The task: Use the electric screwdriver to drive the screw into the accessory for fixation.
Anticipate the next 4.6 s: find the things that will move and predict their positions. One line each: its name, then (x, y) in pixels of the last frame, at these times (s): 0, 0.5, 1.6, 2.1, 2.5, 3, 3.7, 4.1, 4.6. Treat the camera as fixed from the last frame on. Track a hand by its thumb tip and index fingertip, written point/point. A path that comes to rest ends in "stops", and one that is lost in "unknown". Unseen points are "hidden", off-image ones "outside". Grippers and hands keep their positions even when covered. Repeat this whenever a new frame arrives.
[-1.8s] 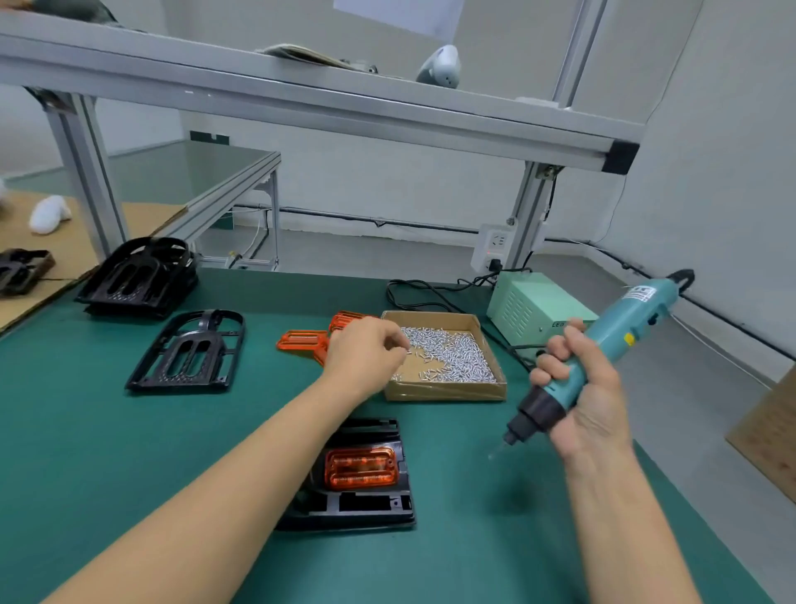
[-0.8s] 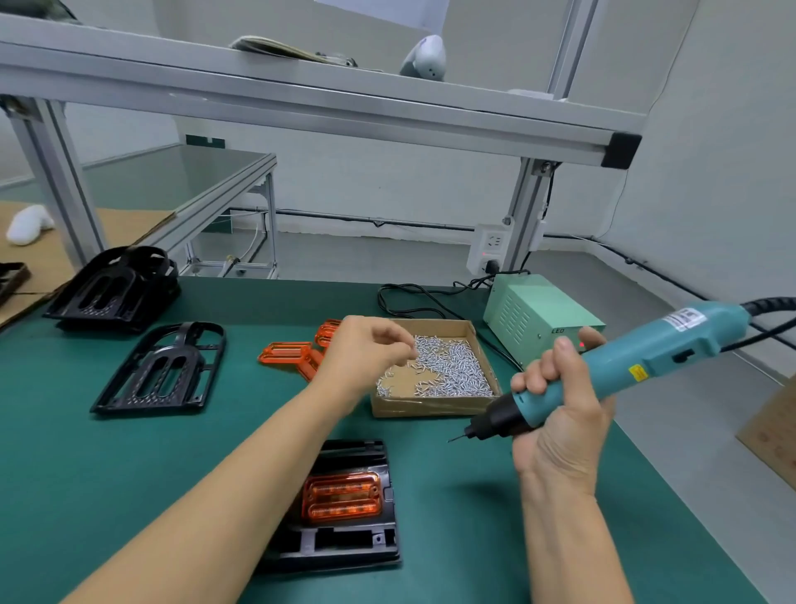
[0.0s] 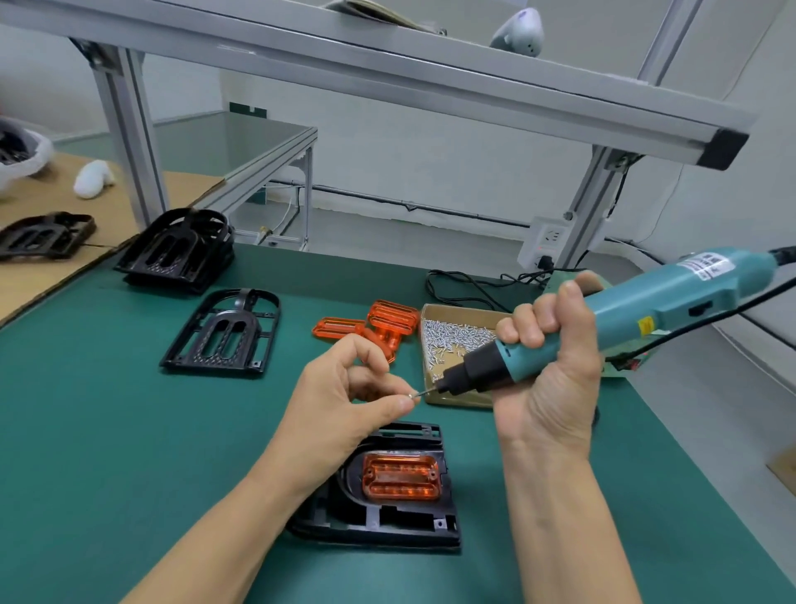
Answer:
teal electric screwdriver: (609, 321) (612, 322) (572, 330) (548, 330) (527, 324) (524, 326) (514, 330) (555, 309) (659, 344)
small silver screw: (414, 396) (417, 401) (436, 472) (433, 476) (429, 478) (427, 484) (426, 487) hidden hidden
left hand: (410, 404)/(383, 376) (421, 404)/(391, 386) (408, 462)/(421, 439) (408, 477)/(415, 469) (407, 474)/(406, 436) (404, 471)/(415, 403) (400, 473)/(417, 422) (401, 476)/(414, 409) (416, 390)/(429, 369)
right hand: (553, 282)/(576, 276) (541, 292)/(565, 277) (492, 333)/(516, 308) (472, 341)/(493, 315) (451, 343)/(470, 316) (444, 350)/(469, 320) (426, 376)/(441, 343) (470, 352)/(476, 301) (587, 313)/(617, 303)

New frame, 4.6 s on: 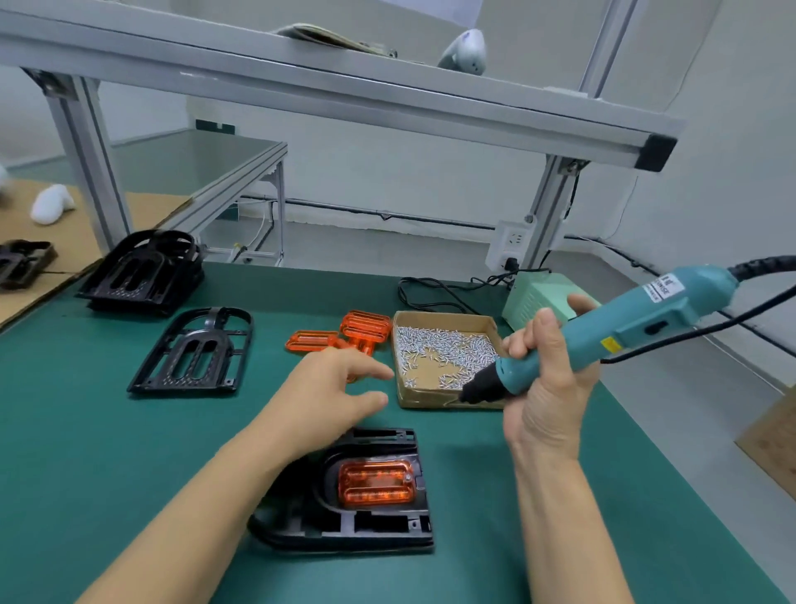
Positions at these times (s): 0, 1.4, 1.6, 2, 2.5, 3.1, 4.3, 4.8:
teal electric screwdriver: (603, 334) (611, 337) (624, 335) (587, 315) (542, 310) (530, 315) (526, 299) (529, 299)
small silver screw: hidden hidden (411, 359) (355, 386) (356, 391) (360, 394) (342, 377) (350, 381)
left hand: (387, 395)/(399, 373) (444, 349)/(450, 348) (406, 367)/(417, 357) (353, 396)/(358, 384) (359, 404)/(364, 390) (361, 407)/(368, 396) (342, 392)/(355, 382) (350, 401)/(368, 389)
right hand: (539, 309)/(565, 299) (547, 313)/(573, 309) (553, 310)/(582, 303) (555, 275)/(576, 269) (502, 267)/(523, 261) (477, 283)/(502, 265) (491, 255)/(511, 248) (490, 253)/(511, 242)

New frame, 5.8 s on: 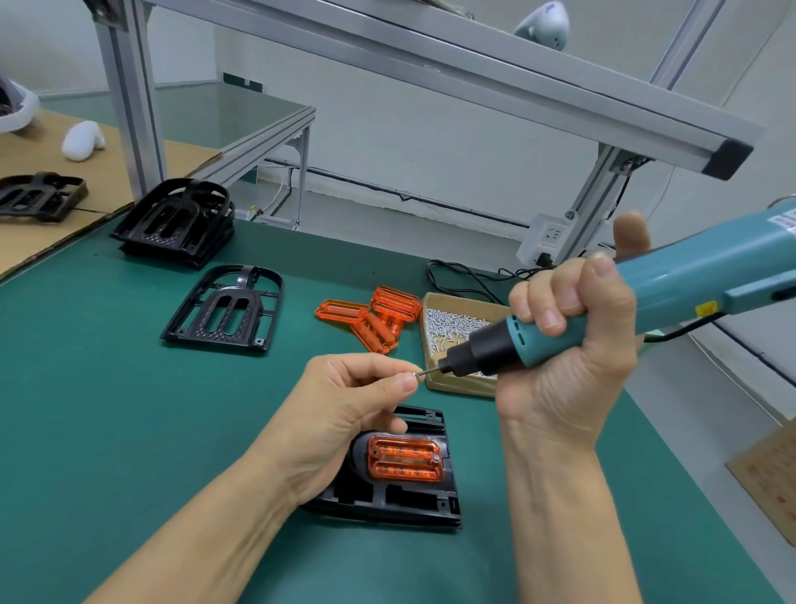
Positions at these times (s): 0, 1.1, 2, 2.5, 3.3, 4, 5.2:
teal electric screwdriver: (634, 296) (563, 330) (452, 310) (446, 311) (527, 319) (712, 483) (657, 496)
small silver screw: (417, 375) (394, 447) (370, 452) (367, 454) hidden hidden hidden
left hand: (417, 388)/(423, 382) (368, 399)/(381, 385) (362, 409)/(374, 390) (365, 410)/(374, 391) (364, 410)/(371, 391) (360, 413)/(375, 397) (364, 392)/(372, 379)
right hand: (572, 255)/(605, 214) (479, 322)/(501, 278) (393, 319)/(403, 280) (391, 319)/(415, 298) (449, 309)/(476, 289) (655, 452)/(697, 480) (598, 429)/(637, 440)

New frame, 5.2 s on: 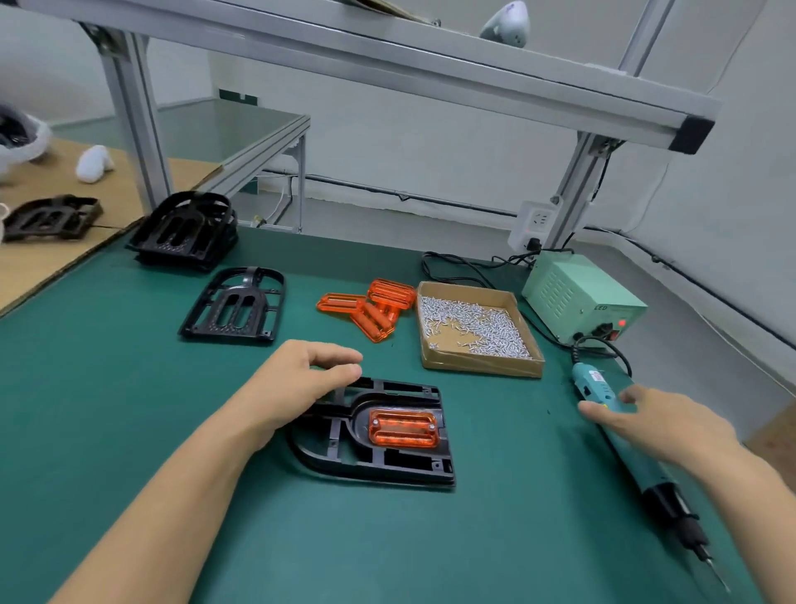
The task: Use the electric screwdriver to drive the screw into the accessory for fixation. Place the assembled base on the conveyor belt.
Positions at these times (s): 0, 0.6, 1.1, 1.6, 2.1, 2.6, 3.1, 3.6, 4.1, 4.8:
teal electric screwdriver: (634, 448) (552, 377) stops
black base with orange insert: (376, 432) (376, 432) (373, 438) (253, 390) outside outside outside outside outside outside
left hand: (360, 370)/(366, 359) (339, 472)/(293, 357) (329, 463)/(290, 363) (185, 401)/(150, 348) outside outside outside outside outside outside
right hand: (581, 394)/(621, 404) (406, 387)/(401, 347) (382, 402)/(375, 367) (278, 368)/(278, 345) outside outside outside outside outside outside

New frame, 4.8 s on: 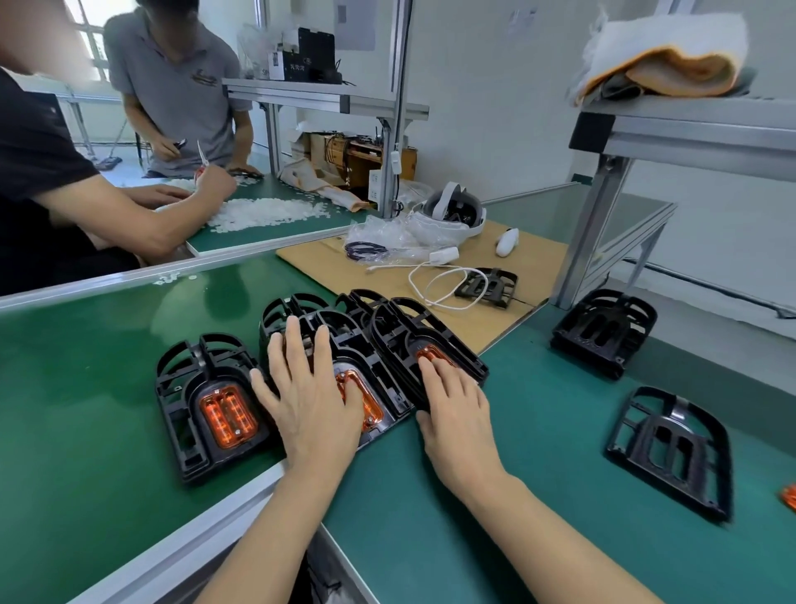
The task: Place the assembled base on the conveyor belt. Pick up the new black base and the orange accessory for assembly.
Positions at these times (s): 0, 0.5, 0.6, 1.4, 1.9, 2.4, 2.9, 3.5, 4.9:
black plastic base: (672, 451) (672, 451) (672, 451) (672, 451) (672, 451) (682, 445) outside outside outside
black base with orange insert: (425, 351) (412, 337) (416, 338) (410, 344) stops
left hand: (344, 380)/(319, 331) (345, 375)/(326, 332) (350, 381)/(329, 337) (475, 389)/(474, 338) (620, 427)/(609, 384) (638, 438)/(624, 404) (780, 483)/outside outside outside
right hand: (422, 402)/(424, 346) (417, 393)/(408, 333) (422, 400)/(411, 337) (544, 432)/(542, 373) (686, 480)/(699, 425) (724, 487)/(737, 451) outside outside outside

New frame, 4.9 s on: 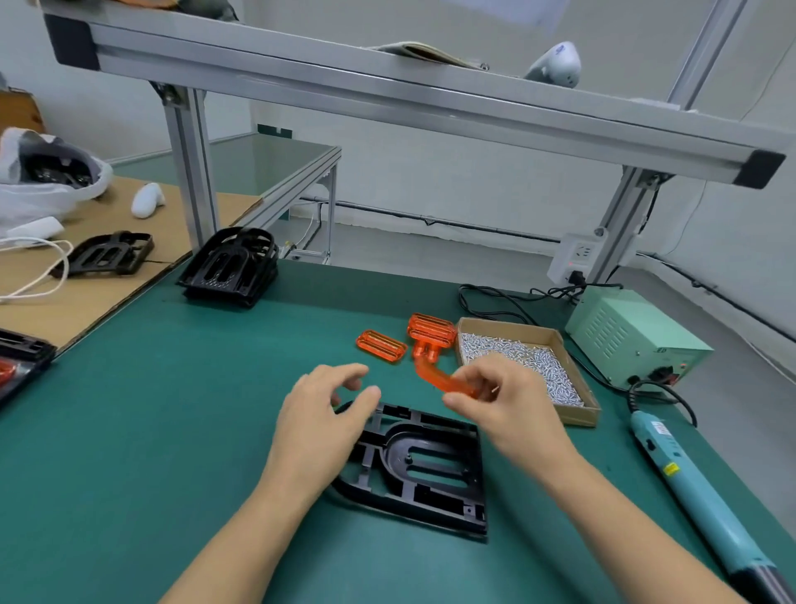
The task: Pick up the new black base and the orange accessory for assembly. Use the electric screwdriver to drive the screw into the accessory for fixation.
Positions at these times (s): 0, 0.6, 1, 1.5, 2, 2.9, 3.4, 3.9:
teal electric screwdriver: (696, 496) (696, 496) (696, 496) (696, 496) (696, 496) (713, 515) (726, 513) outside
orange plastic accessory: (444, 380) (458, 414) (447, 432) (436, 464) (443, 464) (446, 471) stops
left hand: (374, 387)/(374, 367) (437, 441)/(441, 380) (432, 449)/(443, 395) (390, 424)/(414, 405) (415, 450)/(424, 423) (412, 436)/(426, 419) (502, 366)/(513, 366) (505, 378)/(511, 383)
right hand: (441, 402)/(452, 395) (505, 425)/(505, 412) (473, 422)/(468, 429) (455, 445)/(456, 450) (460, 444)/(464, 449) (631, 454)/(649, 412) (686, 503)/(695, 491) (776, 434)/(750, 397)

